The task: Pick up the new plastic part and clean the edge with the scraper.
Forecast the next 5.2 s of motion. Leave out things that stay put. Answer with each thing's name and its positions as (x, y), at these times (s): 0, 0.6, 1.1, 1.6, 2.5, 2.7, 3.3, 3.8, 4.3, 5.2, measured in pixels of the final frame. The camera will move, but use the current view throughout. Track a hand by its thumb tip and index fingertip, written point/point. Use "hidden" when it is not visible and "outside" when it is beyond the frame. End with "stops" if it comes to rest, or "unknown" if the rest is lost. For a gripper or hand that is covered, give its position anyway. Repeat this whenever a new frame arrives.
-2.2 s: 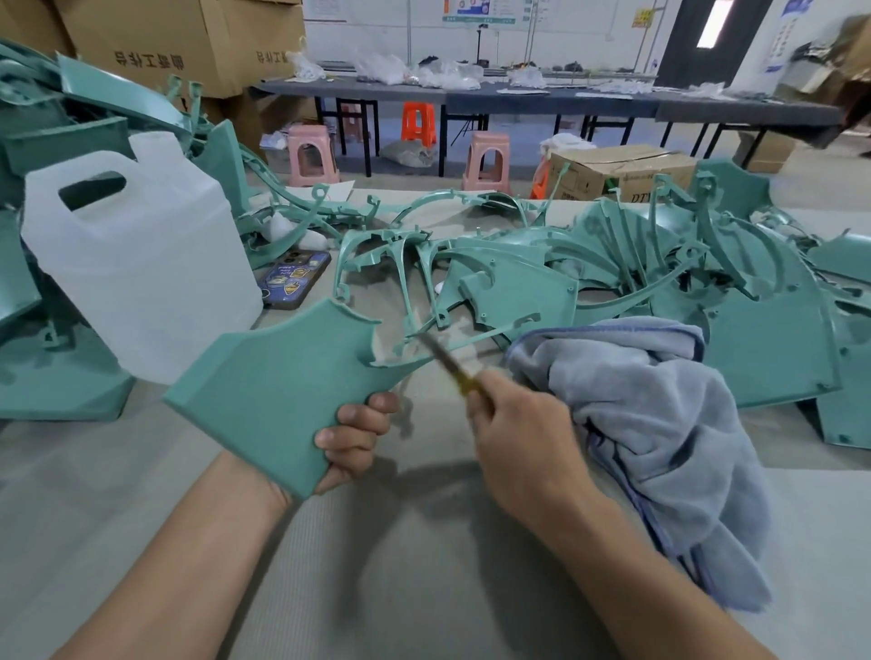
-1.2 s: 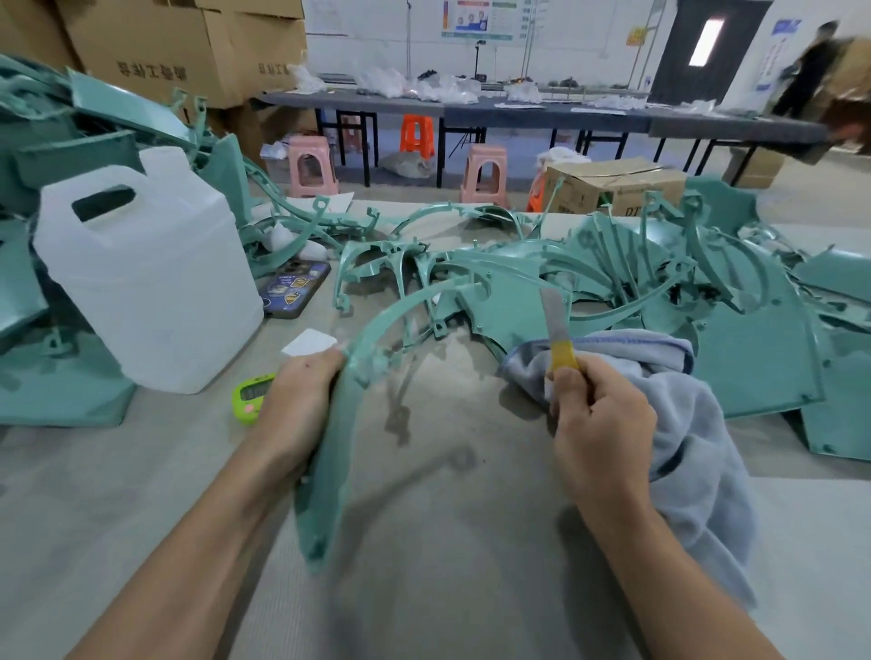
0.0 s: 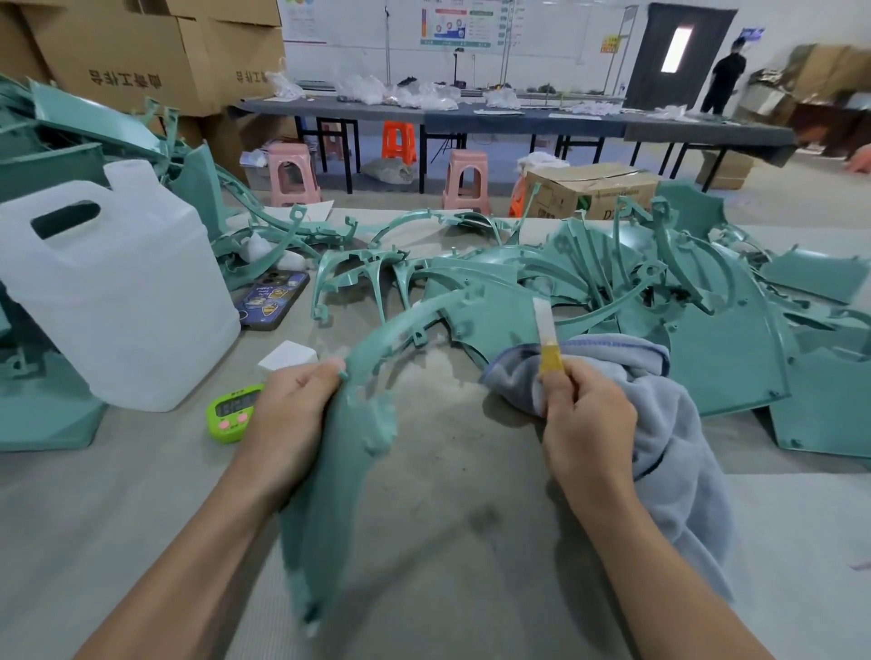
green plastic panel with curved arm: (338, 476) (437, 413) (411, 363) (414, 378) (411, 386) (397, 382) (385, 396) stops
yellow-handled scraper knife: (548, 347) (505, 356) (536, 347) (461, 373) (523, 354) (485, 369) (545, 340) (491, 377) (545, 359) (555, 369)
left hand: (341, 362)/(338, 414) (405, 362)/(381, 304) (395, 380)/(408, 360) (406, 392)/(412, 368) (395, 398)/(407, 376) (379, 396)/(397, 373) (360, 402)/(378, 380) stops
right hand: (560, 367)/(546, 398) (490, 382)/(476, 391) (530, 369)/(507, 375) (476, 388)/(475, 415) (539, 366)/(531, 393) (503, 383)/(504, 409) (561, 350)/(545, 370) (509, 391)/(503, 407) (558, 367)/(550, 392) (569, 374)/(558, 407)

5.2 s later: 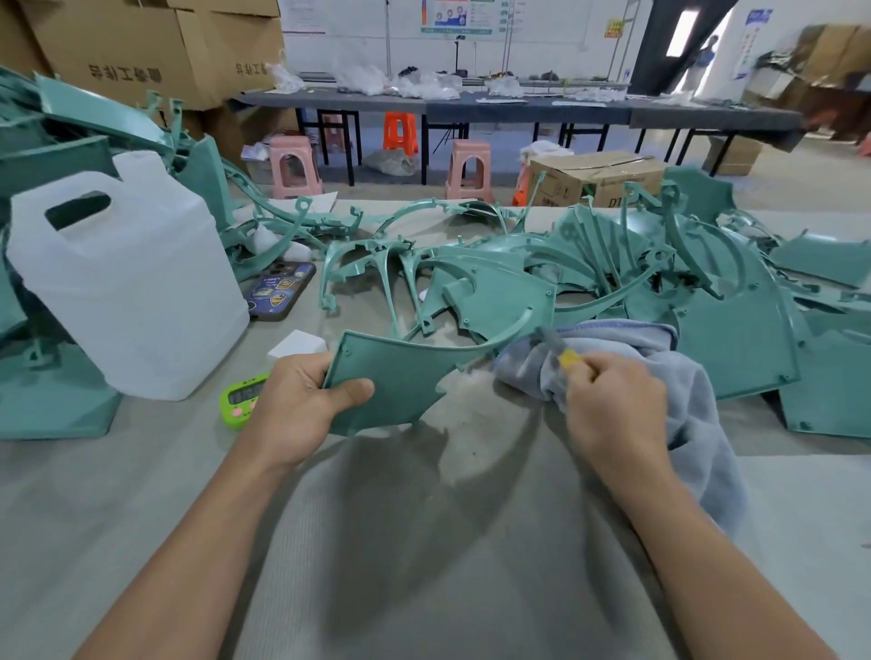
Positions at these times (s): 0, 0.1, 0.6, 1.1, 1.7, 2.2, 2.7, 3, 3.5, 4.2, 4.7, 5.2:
green plastic panel with curved arm: (391, 380) (391, 379) (396, 380) (401, 374) (395, 370) (365, 395) (344, 391) (357, 395) (390, 393) (357, 327) (402, 339) (397, 345)
yellow-handled scraper knife: (563, 354) (542, 334) (510, 349) (511, 349) (468, 368) (536, 339) (575, 354) (515, 358) (441, 391) (549, 295) (509, 338) (427, 390)
left hand: (369, 384)/(382, 364) (368, 383)/(381, 362) (375, 385)/(390, 362) (383, 386)/(394, 377) (380, 382)/(388, 369) (333, 414)/(349, 387) (308, 410)/(313, 382) (320, 413)/(321, 395) (354, 404)/(375, 403) (380, 353)/(366, 323) (355, 386)/(380, 338) (350, 386)/(381, 326)
right hand: (577, 359)/(567, 392) (557, 349)/(544, 376) (522, 360)/(516, 391) (524, 362)/(520, 390) (490, 381)/(490, 412) (554, 352)/(554, 377) (592, 361)/(585, 389) (530, 366)/(530, 395) (452, 411)/(445, 428) (543, 325)/(527, 344) (514, 360)/(496, 383) (436, 410)/(413, 401)

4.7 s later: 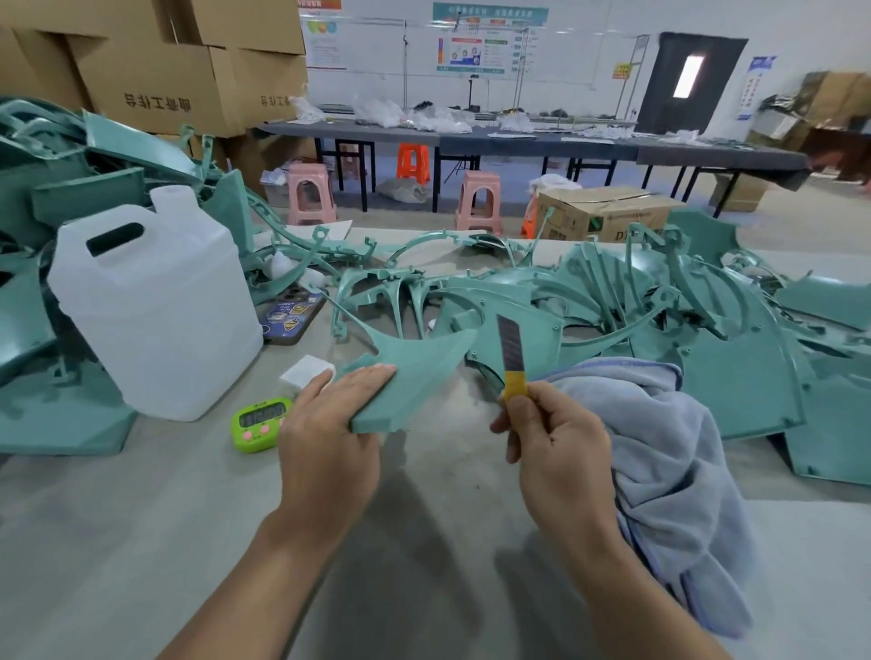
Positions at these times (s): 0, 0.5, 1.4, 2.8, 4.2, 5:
green plastic panel with curved arm: (411, 370) (406, 375) (405, 385) (463, 432) (449, 410) (424, 415)
yellow-handled scraper knife: (514, 373) (433, 422) (456, 411) (518, 385) (525, 374) (473, 407)
left hand: (364, 415)/(390, 369) (358, 414)/(391, 357) (364, 412)/(393, 374) (428, 418)/(452, 387) (435, 410)/(395, 426) (434, 416)/(410, 419)
right hand: (519, 395)/(501, 417) (442, 443)/(420, 433) (467, 429)/(459, 452) (501, 411)/(488, 414) (534, 394)/(530, 427) (491, 425)/(509, 456)

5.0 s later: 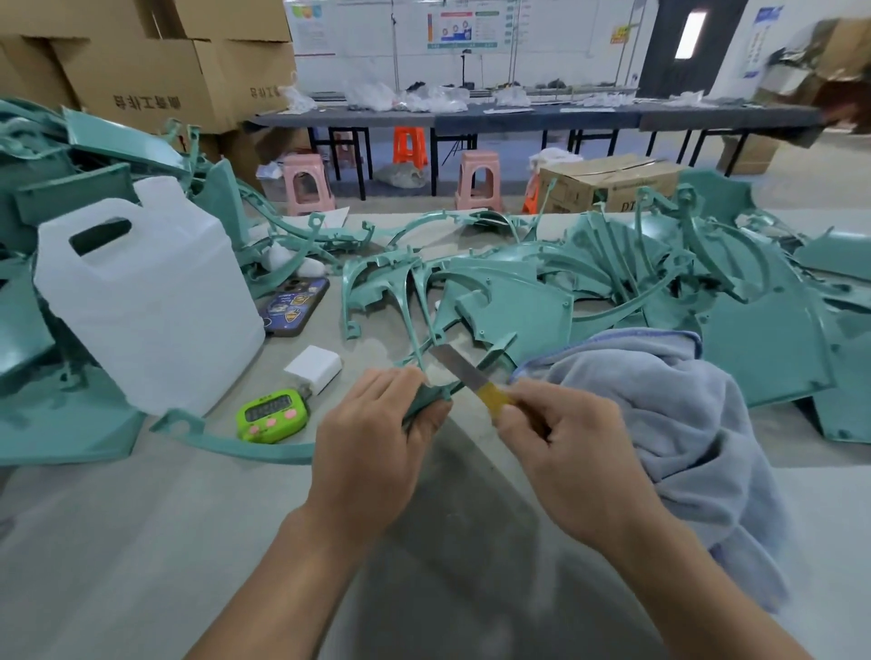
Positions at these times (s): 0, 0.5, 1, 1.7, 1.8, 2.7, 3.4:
green plastic panel with curved arm: (433, 399) (462, 408) (489, 360) (430, 390) (432, 390) (429, 387) (432, 394)
yellow-handled scraper knife: (483, 388) (511, 379) (589, 335) (514, 386) (521, 379) (526, 387) hidden
left hand: (443, 400)/(418, 404) (464, 414)/(443, 392) (439, 377)/(387, 359) (420, 401)/(437, 382) (419, 402)/(438, 380) (419, 409)/(444, 377) (429, 433)/(450, 409)
right hand: (504, 405)/(524, 436) (525, 401)/(517, 420) (565, 360)/(547, 365) (528, 399)/(535, 429) (539, 398)/(541, 423) (535, 395)/(541, 423) (513, 406)/(541, 444)

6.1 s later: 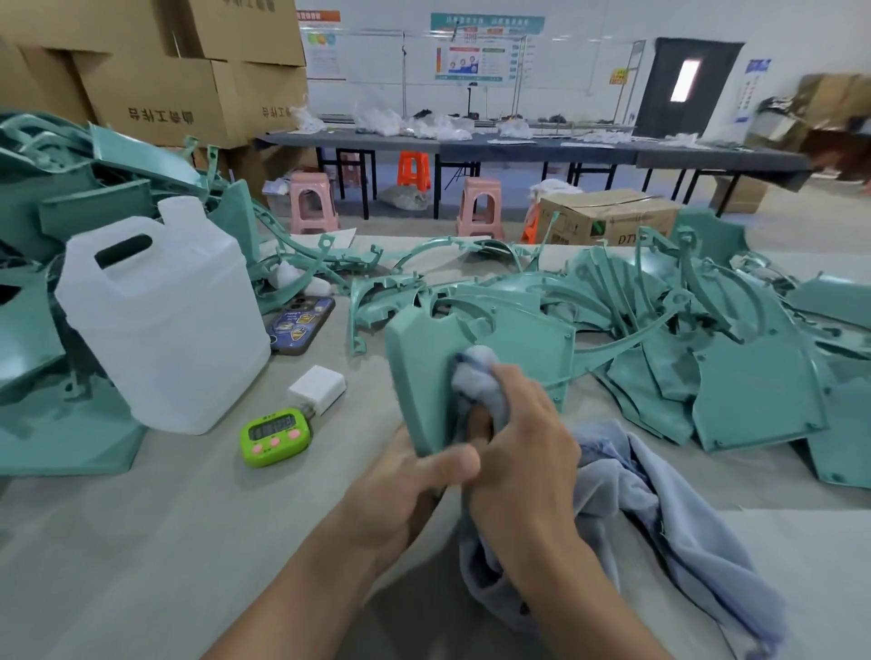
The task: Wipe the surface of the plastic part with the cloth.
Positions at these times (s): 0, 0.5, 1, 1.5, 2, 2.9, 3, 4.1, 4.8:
green plastic panel with curved arm: hidden (358, 388) (359, 390) (475, 453) (465, 389) (442, 434) (440, 431) outside hidden
blue-grey cloth: hidden (644, 511) (588, 497) (573, 485) (603, 484) (560, 459) (544, 446) (536, 412) (536, 412)

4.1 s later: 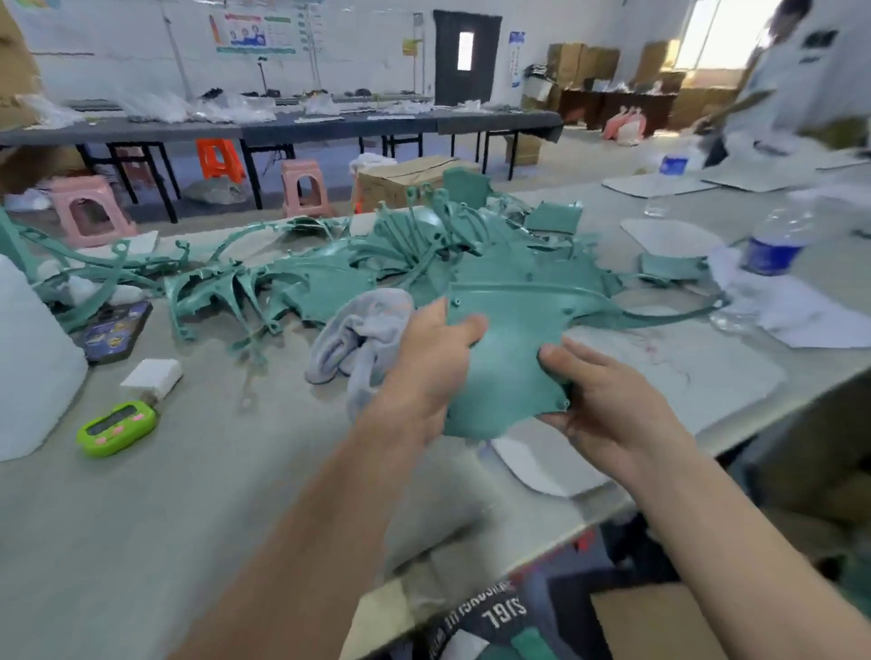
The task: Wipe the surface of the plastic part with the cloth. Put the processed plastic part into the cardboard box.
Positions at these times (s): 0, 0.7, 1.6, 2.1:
green plastic panel with curved arm: (506, 357) outside hidden hidden
left hand: (479, 324)/(494, 314) outside (825, 430)/(829, 451) (347, 290)/(349, 301)
right hand: (536, 354)/(519, 340) outside (826, 443)/(787, 439) (432, 309)/(421, 303)

